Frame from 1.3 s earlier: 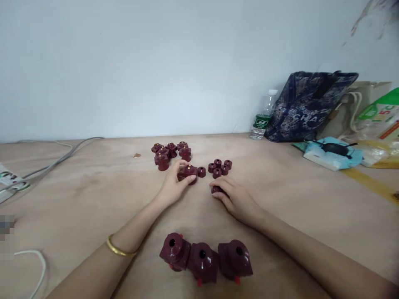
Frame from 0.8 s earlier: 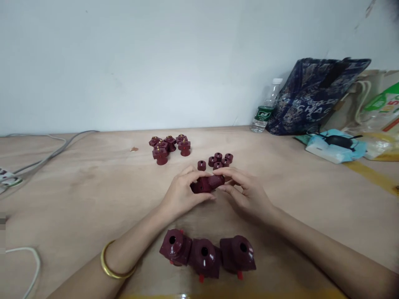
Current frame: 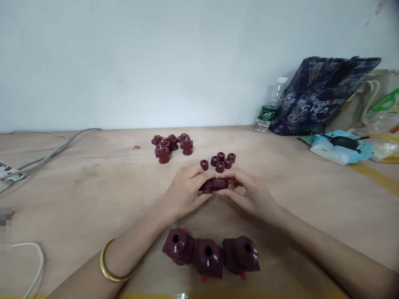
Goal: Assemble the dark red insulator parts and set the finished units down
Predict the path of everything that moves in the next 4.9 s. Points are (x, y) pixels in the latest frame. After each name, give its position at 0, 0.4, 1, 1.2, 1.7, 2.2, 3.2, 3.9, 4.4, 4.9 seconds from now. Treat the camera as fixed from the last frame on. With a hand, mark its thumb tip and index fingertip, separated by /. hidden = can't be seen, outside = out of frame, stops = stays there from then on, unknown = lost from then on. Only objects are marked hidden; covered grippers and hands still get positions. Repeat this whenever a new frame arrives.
dark red insulator base: (208, 186) (206, 188) (219, 230) stops
dark red insulator base: (163, 154) (163, 154) (163, 154) (165, 154) (198, 175) (208, 185) (201, 211) stops
dark red insulator base: (187, 147) (187, 147) (187, 147) (187, 147) (187, 147) (187, 147) (187, 147) (195, 166) (204, 175) (205, 174)
dark red insulator cap: (221, 184) (222, 185) (220, 221) stops
dark red insulator cap: (220, 167) (220, 167) (220, 167) (221, 169) (224, 173) (222, 183) (202, 201) stops
dark red insulator cap: (204, 164) (204, 164) (204, 164) (204, 164) (204, 164) (204, 164) (204, 164) (218, 168) (216, 173) (216, 170)
left hand: (215, 192)/(216, 177) (215, 194)/(218, 178) (219, 210)/(226, 201) (183, 160)/(175, 153) (204, 180)/(202, 168) (215, 190)/(216, 177) (189, 191)/(197, 180) (204, 171)/(199, 162) (215, 181)/(211, 169) (215, 179)/(212, 167)
right hand: (220, 190)/(219, 180) (219, 193)/(215, 180) (231, 173)/(222, 159) (227, 177)/(217, 165) (229, 179)/(221, 168) (220, 184)/(221, 183) (217, 171)/(208, 158) (222, 174)/(215, 163) (222, 177)/(212, 168) (217, 175)/(213, 167)

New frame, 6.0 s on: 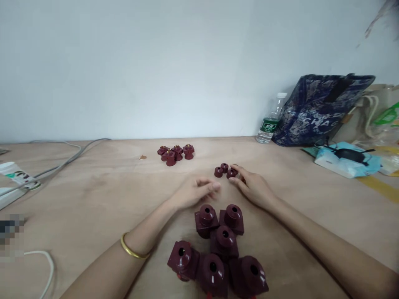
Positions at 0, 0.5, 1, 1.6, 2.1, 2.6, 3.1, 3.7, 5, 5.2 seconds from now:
dark red insulator base: (169, 158) (185, 171) (204, 186) (206, 186) (179, 203) (186, 230) stops
dark red insulator base: (188, 151) (188, 151) (188, 151) (188, 151) (188, 151) (188, 151) (199, 174) (205, 182) (213, 202) (213, 202)
dark red insulator cap: (231, 174) (232, 183) (216, 185) (216, 183) (180, 195) (185, 221) stops
dark red insulator cap: (235, 169) (235, 169) (235, 169) (235, 169) (235, 169) (234, 169) (238, 170) (218, 180) (214, 194) (214, 194)
left hand: (214, 179)/(216, 187) (193, 173)/(187, 162) (214, 194)/(212, 180) (214, 192)/(212, 180) (193, 210)/(186, 193) (184, 162)/(182, 153) (204, 175)/(202, 167) (213, 187)/(213, 177) (186, 157)/(185, 149) (184, 158)/(184, 148)
right hand: (233, 177)/(230, 167) (228, 185)/(228, 180) (219, 189)/(211, 180) (215, 185)/(212, 176) (241, 169)/(237, 157) (237, 173)/(232, 163) (237, 173)/(233, 166) (222, 185)/(217, 176) (226, 173)/(211, 166) (224, 177)/(214, 173)

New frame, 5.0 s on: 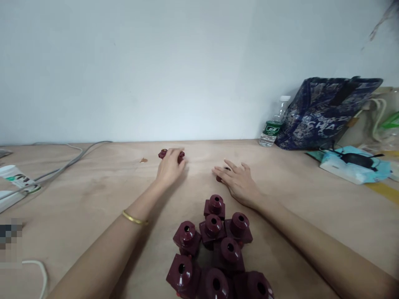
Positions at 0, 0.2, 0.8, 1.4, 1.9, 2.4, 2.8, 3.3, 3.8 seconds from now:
dark red insulator base: (180, 156) (183, 157) (201, 185) (204, 186) (189, 191) (193, 213) stops
dark red insulator base: (163, 154) (163, 154) (163, 154) (163, 154) (163, 154) (163, 154) (202, 172) (206, 181) (206, 180)
dark red insulator cap: (219, 178) (222, 182) (216, 183) (217, 184) (189, 183) (192, 205) stops
dark red insulator cap: (227, 169) (227, 169) (227, 169) (227, 169) (227, 169) (231, 176) (227, 169) (219, 179) (220, 179)
left hand: (188, 161)/(187, 152) (186, 161)/(186, 152) (212, 195)/(210, 179) (213, 195)/(212, 181) (199, 201)/(191, 187) (167, 162)/(157, 155) (203, 177)/(202, 164) (214, 188)/(215, 175) (215, 188)/(216, 175)
right hand: (229, 178)/(214, 171) (227, 182)/(216, 177) (225, 185)/(213, 177) (216, 189)/(212, 180) (237, 173)/(231, 160) (230, 179)/(224, 173) (230, 175)/(224, 165) (218, 183)/(221, 178) (222, 180)/(220, 157)

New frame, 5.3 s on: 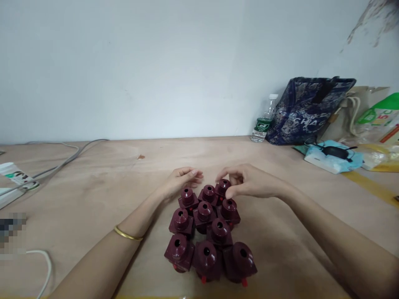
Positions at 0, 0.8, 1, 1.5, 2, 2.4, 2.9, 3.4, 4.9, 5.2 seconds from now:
dark red insulator base: (228, 216) (228, 216) (228, 216) (228, 216) (228, 216) (228, 216) (218, 185) (201, 176) (187, 159) (187, 159)
dark red insulator base: (208, 199) (208, 199) (208, 199) (205, 188) (202, 173) (190, 168) (180, 154) stops
dark red insulator base: (188, 202) (188, 202) (188, 202) (188, 202) (188, 202) (188, 202) (188, 202) (188, 202) (187, 182) (176, 167)
dark red insulator base: (222, 192) (200, 167) (194, 166) (169, 156) stops
dark red insulator cap: (229, 205) (229, 205) (229, 205) (229, 205) (229, 205) (229, 205) (227, 176) (219, 167) (218, 180) (218, 180)
dark red insulator cap: (209, 191) (209, 191) (209, 191) (211, 179) (216, 168) (226, 180) (227, 180) (228, 180) (228, 180) hidden
dark red insulator cap: (187, 194) (187, 194) (187, 194) (187, 194) (187, 194) (187, 194) (187, 194) (187, 194) (218, 164) hidden
dark red insulator cap: (223, 184) (211, 169) (226, 156) hidden hidden hidden hidden hidden hidden hidden
left hand: (198, 170)/(202, 174) (213, 178)/(208, 169) (202, 169)/(198, 164) (192, 157)/(191, 158) (211, 180)/(211, 171) (195, 171)/(190, 165) (206, 166)/(205, 163) (208, 180)/(206, 174) (192, 187)/(194, 178) (175, 172)/(170, 161)
right hand: (222, 185)/(218, 180) (213, 167)/(211, 164) (224, 166)/(220, 162) (209, 184)/(206, 184) (213, 168)/(213, 167) (227, 183)/(223, 179) (223, 182)/(222, 181) (220, 168)/(213, 165) (220, 172)/(212, 167) (215, 186)/(210, 181)

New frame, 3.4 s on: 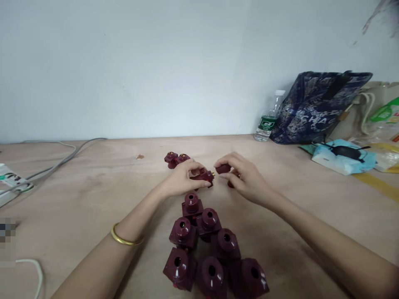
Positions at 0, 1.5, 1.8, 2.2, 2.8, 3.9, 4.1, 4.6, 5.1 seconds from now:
dark red insulator base: (225, 248) (225, 248) (225, 248) (225, 248) (225, 248) (187, 201) (168, 179) (168, 173) (168, 173)
dark red insulator base: (208, 226) (208, 226) (208, 226) (199, 199) (183, 175) (186, 170) stops
dark red insulator base: (203, 179) (190, 161) stops
dark red insulator base: (183, 234) (183, 234) (183, 234) (183, 234) (183, 234) (183, 234) (183, 234) (184, 230) (186, 189)
dark red insulator base: (192, 207) (189, 185) (177, 168) (175, 162) stops
dark red insulator cap: (227, 238) (227, 238) (227, 238) (227, 238) (227, 238) (211, 176) (212, 195) (227, 181) hidden
dark red insulator cap: (209, 216) (209, 216) (209, 216) (206, 188) (213, 191) (218, 172) stops
dark red insulator cap: (223, 169) (224, 186) (224, 186) hidden hidden hidden hidden hidden hidden
dark red insulator cap: (183, 225) (183, 225) (183, 225) (183, 225) (183, 225) (183, 225) (183, 225) (187, 212) (218, 190)
dark red insulator cap: (191, 199) (222, 166) hidden hidden hidden hidden hidden hidden hidden
left hand: (211, 183)/(209, 176) (193, 190)/(196, 180) (176, 173)/(170, 161) (207, 195)/(208, 186) (192, 180)/(186, 169) (198, 198)/(196, 192) (178, 181)/(172, 172) (176, 167)/(178, 170) (192, 184)/(186, 180)
right hand: (224, 170)/(217, 167) (224, 174)/(216, 168) (219, 189)/(213, 183) (206, 187)/(208, 192) (215, 191)/(211, 186) (212, 183)/(204, 179) (215, 193)/(210, 189) (185, 218)/(181, 217) (214, 191)/(212, 194)

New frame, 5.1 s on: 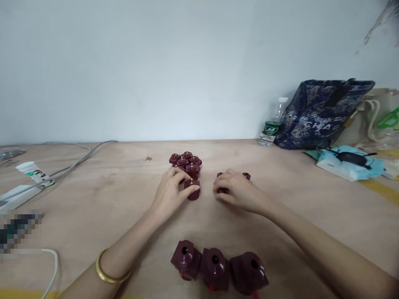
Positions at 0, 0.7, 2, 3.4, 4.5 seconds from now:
dark red insulator base: (192, 189) (184, 179) stops
dark red insulator base: (214, 271) (214, 271) (214, 271) (217, 247) (167, 181)
dark red insulator base: (249, 274) (225, 213) (208, 199) (198, 175) (198, 175)
dark red insulator cap: (215, 260) (215, 260) (215, 260) (222, 233) (231, 199)
dark red insulator cap: (254, 264) (236, 201) (220, 191) (241, 192) hidden
left hand: (197, 184)/(192, 180) (221, 208)/(222, 199) (214, 203)/(217, 188) (206, 190)/(208, 185) (169, 181)/(164, 175)
right hand: (218, 192)/(216, 195) (228, 206)/(228, 208) (220, 195)/(213, 187) (218, 252)/(218, 241) (237, 204)/(225, 187)

